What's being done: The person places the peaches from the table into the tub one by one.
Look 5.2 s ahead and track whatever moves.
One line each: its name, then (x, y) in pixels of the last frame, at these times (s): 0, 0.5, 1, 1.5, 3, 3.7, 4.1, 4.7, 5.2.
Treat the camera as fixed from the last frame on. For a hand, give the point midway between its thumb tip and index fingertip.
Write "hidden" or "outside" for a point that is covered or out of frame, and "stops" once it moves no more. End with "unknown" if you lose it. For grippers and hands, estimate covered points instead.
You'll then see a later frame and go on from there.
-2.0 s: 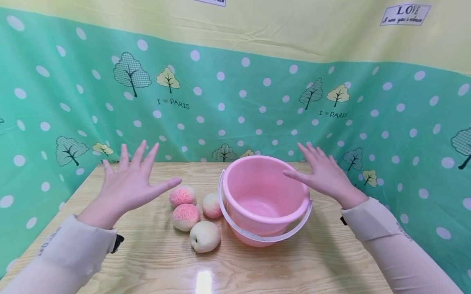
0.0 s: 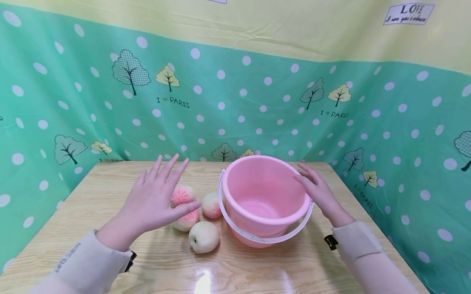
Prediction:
left hand: (189, 181) (191, 188) (195, 201) (200, 208) (214, 226) (213, 229) (214, 231) (216, 235) (218, 238)

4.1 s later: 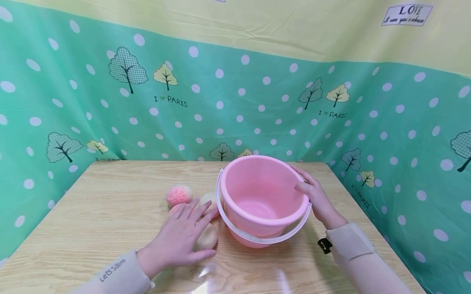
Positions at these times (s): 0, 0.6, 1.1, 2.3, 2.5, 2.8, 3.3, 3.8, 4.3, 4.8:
left hand: (212, 231) (214, 235) (216, 238) (214, 243) (214, 244) (213, 245) (213, 248) (211, 247) (208, 238) (208, 239)

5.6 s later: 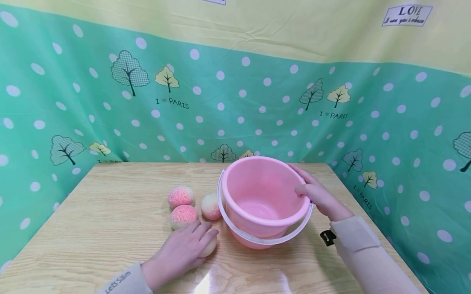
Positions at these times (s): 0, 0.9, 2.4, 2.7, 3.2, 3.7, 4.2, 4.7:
pale cream peach: (205, 242) (203, 238) (205, 236) (207, 234) (209, 232) (210, 229) (212, 225) (214, 221)
left hand: (207, 243) (207, 242) (209, 238) (211, 235) (210, 233) (212, 231) (214, 230) (215, 226)

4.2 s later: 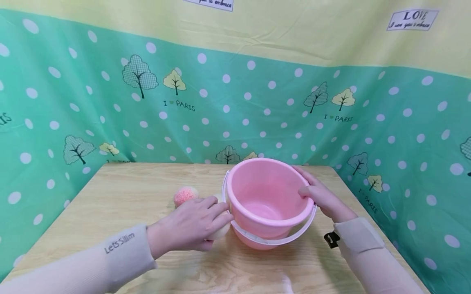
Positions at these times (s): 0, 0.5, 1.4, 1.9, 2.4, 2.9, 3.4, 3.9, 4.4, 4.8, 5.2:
pale cream peach: (216, 224) (218, 219) (223, 206) (231, 202) (237, 189) (246, 185) (252, 182) (255, 185) (259, 186) (263, 183) (263, 183)
left hand: (219, 228) (219, 224) (226, 210) (234, 205) (242, 193) (249, 187) (258, 186) (263, 190) (268, 189) stops

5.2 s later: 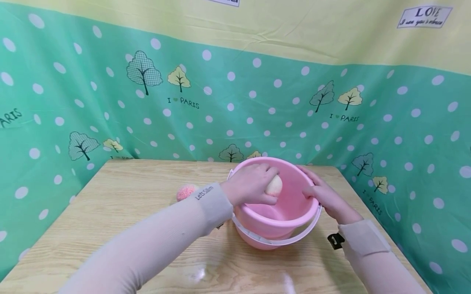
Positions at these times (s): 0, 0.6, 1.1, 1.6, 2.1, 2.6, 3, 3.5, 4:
pale cream peach: (271, 185) (272, 189) (265, 208) stops
left hand: (275, 187) (275, 189) (277, 186) (270, 183) (266, 183) (259, 181) (254, 182) (247, 184) (241, 185)

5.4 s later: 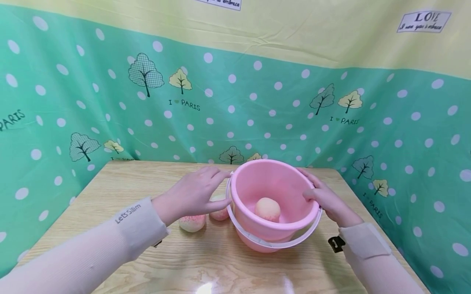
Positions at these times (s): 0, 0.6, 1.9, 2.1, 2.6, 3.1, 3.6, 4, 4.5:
left hand: (227, 189) (224, 194) (212, 199) (210, 200) (205, 201) (202, 206) (199, 209) stops

